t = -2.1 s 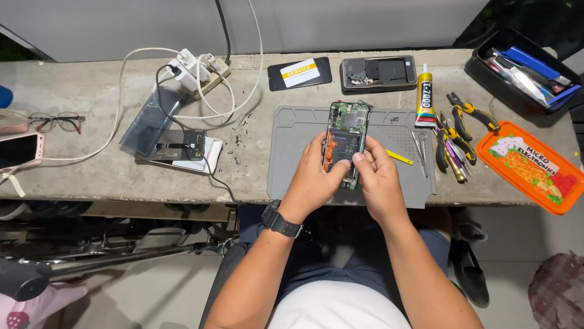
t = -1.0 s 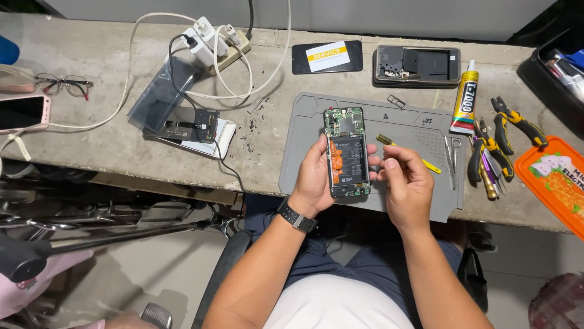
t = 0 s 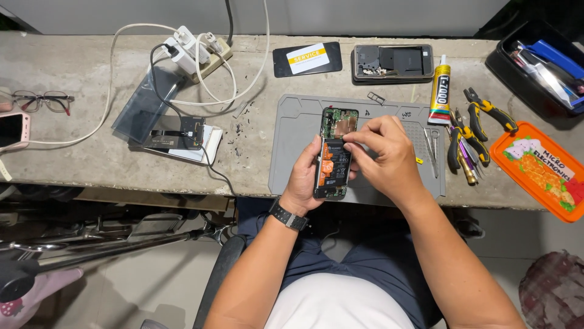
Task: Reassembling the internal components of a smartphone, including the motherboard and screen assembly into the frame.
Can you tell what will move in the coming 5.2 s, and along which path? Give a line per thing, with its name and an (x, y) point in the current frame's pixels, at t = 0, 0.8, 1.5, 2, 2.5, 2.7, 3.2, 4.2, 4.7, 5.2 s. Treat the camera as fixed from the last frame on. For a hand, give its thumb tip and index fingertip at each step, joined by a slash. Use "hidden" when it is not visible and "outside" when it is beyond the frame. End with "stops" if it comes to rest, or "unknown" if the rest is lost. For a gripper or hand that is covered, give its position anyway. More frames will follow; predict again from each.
phone battery with orange pull tab: (334, 164) (336, 165) (342, 167) (344, 164) (342, 165) (342, 165) (351, 157) (353, 163) (353, 166) (354, 175)
left hand: (320, 135)/(350, 141) (322, 137)/(353, 147) (325, 141)/(351, 140) (325, 141)/(354, 140) (320, 137)/(356, 149) (320, 136)/(356, 147) (334, 147)/(354, 142) (334, 150)/(365, 155) (336, 147)/(366, 152) (330, 145)/(362, 151)
right hand: (349, 142)/(347, 139) (360, 146)/(367, 133) (353, 148)/(359, 129) (368, 142)/(360, 135) (367, 147)/(364, 139) (366, 147)/(363, 140) (337, 178)/(339, 176) (339, 179)/(341, 187) (340, 181)/(343, 188) (350, 179)/(352, 186)

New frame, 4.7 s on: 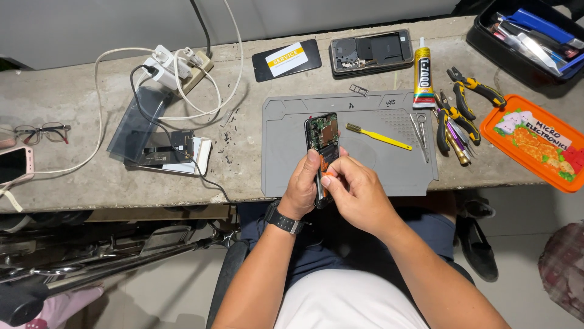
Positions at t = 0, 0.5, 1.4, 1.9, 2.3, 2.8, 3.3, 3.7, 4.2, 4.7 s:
phone battery with orange pull tab: (328, 163) (333, 171) (356, 164) (375, 103) (353, 48) (352, 61) stops
left hand: (315, 145)/(347, 147) (309, 144)/(342, 146) (305, 147)/(335, 148) (298, 145)/(331, 133) (287, 144)/(331, 135) (291, 141)/(335, 134) (299, 143)/(333, 139) (303, 144)/(337, 140) (302, 151)/(335, 151) (304, 149)/(336, 150)
right hand: (323, 178)/(326, 185) (333, 175)/(336, 182) (378, 159)/(381, 163) (397, 95)/(407, 86) (375, 40)/(377, 27) (372, 47)/(378, 31) (327, 153)/(321, 147) (320, 147)/(315, 147) stops

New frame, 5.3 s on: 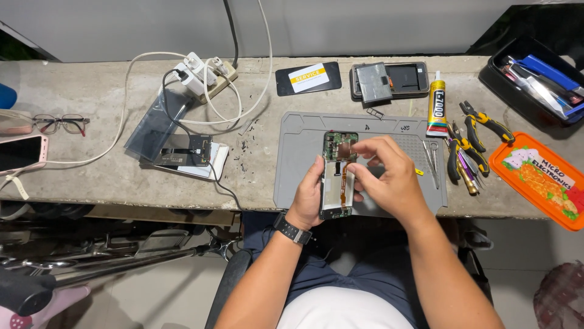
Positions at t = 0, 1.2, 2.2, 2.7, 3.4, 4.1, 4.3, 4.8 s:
phone frame with green motherboard: (339, 175) (349, 180) (349, 163) (345, 162) (350, 154) (384, 123) (355, 127) (305, 129)
silver-backed screen assembly with flex cable: hidden hidden (321, 166) (315, 164) (318, 168) (297, 171) (288, 175) (284, 174)
left hand: (322, 159)/(355, 163) (332, 161)/(361, 163) (324, 150)/(350, 143) (324, 157)/(348, 148) (313, 149)/(338, 142) (267, 154)/(311, 142) (253, 157)/(302, 145) (247, 158)/(300, 143)
right hand: (350, 165)/(354, 149) (359, 176)/(361, 177) (347, 203)/(372, 159) (336, 197)/(364, 154) (341, 190)/(370, 155) (375, 159)/(406, 128) (351, 157)/(374, 124) (318, 156)/(321, 125)

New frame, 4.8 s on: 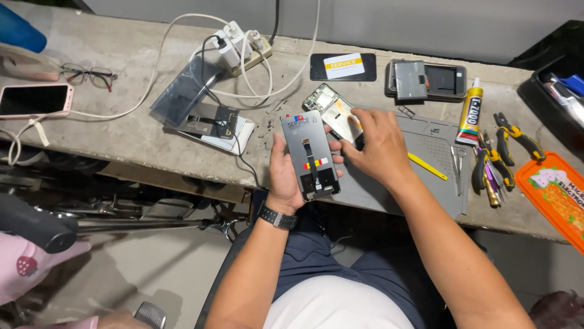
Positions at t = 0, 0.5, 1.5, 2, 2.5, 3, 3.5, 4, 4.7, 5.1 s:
silver-backed screen assembly with flex cable: (310, 155) (319, 156) (356, 153) (370, 188) (378, 204) (377, 217) (377, 223) (377, 224) (372, 206) (383, 212)
left hand: (277, 133)/(330, 127) (286, 134)/(337, 127) (298, 144)/(349, 122) (322, 145)/(390, 164) (373, 185)/(387, 170) (377, 188)/(383, 170) (381, 181)/(386, 177) (379, 174)/(384, 175) (370, 155)/(373, 157) (387, 160)/(392, 164)
right hand: (344, 143)/(353, 112) (347, 145)/(354, 123) (378, 176)/(396, 154) (398, 173)/(402, 150) (402, 174)/(399, 159) (399, 170)/(394, 169) (398, 167)/(400, 159) (394, 167)/(397, 163) (429, 166)/(426, 163) (514, 183)/(514, 175)

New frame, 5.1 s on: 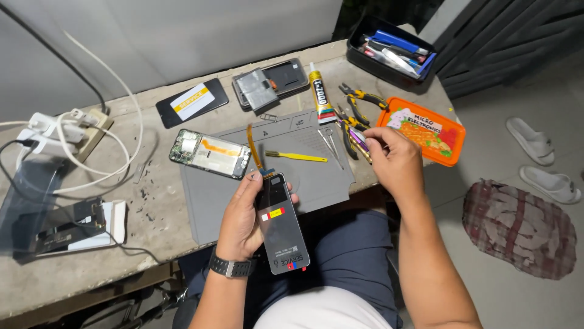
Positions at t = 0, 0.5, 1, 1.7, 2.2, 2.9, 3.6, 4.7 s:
silver-backed screen assembly with flex cable: (280, 224) (290, 221) (294, 223) (298, 219) (278, 223) (238, 215) (271, 192) (270, 195)
purple-handled precision tool: (360, 141) (360, 141) (356, 135) (377, 148) (331, 149) (299, 146) (337, 140) (303, 215)
small yellow cleaning brush: (297, 157) (297, 157) (297, 157) (297, 157) (297, 157) (292, 145) (281, 147) (281, 147)
left hand: (260, 176)/(268, 177) (270, 173)/(279, 173) (277, 174)/(281, 179) (281, 170)/(288, 173) (264, 177)/(269, 177) (224, 176)/(227, 170) (268, 164)/(261, 147) (263, 164)/(263, 150)
right hand: (369, 142)/(365, 136) (368, 145)/(361, 144) (371, 145)/(372, 148) (374, 159)/(373, 156) (320, 161)/(318, 154) (307, 148)/(303, 137) (329, 148)/(320, 148) (290, 228)/(291, 213)

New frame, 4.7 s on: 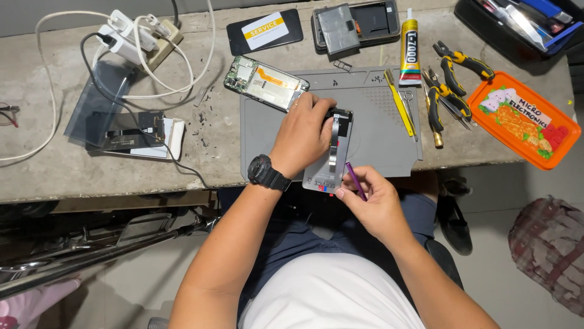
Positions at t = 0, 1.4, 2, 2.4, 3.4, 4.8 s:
purple-handled precision tool: (357, 183) (376, 172) (429, 142) (410, 94) (396, 97) (395, 98)
left hand: (329, 119)/(333, 103) (331, 121)/(331, 108) (328, 123)/(331, 105) (337, 109)/(340, 103) (335, 97)/(341, 80) (332, 100)/(339, 86)
right hand: (340, 192)/(344, 177) (359, 183)/(365, 176) (415, 146)/(398, 149) (422, 90)/(394, 90) (392, 92)/(383, 93) (388, 93)/(381, 95)

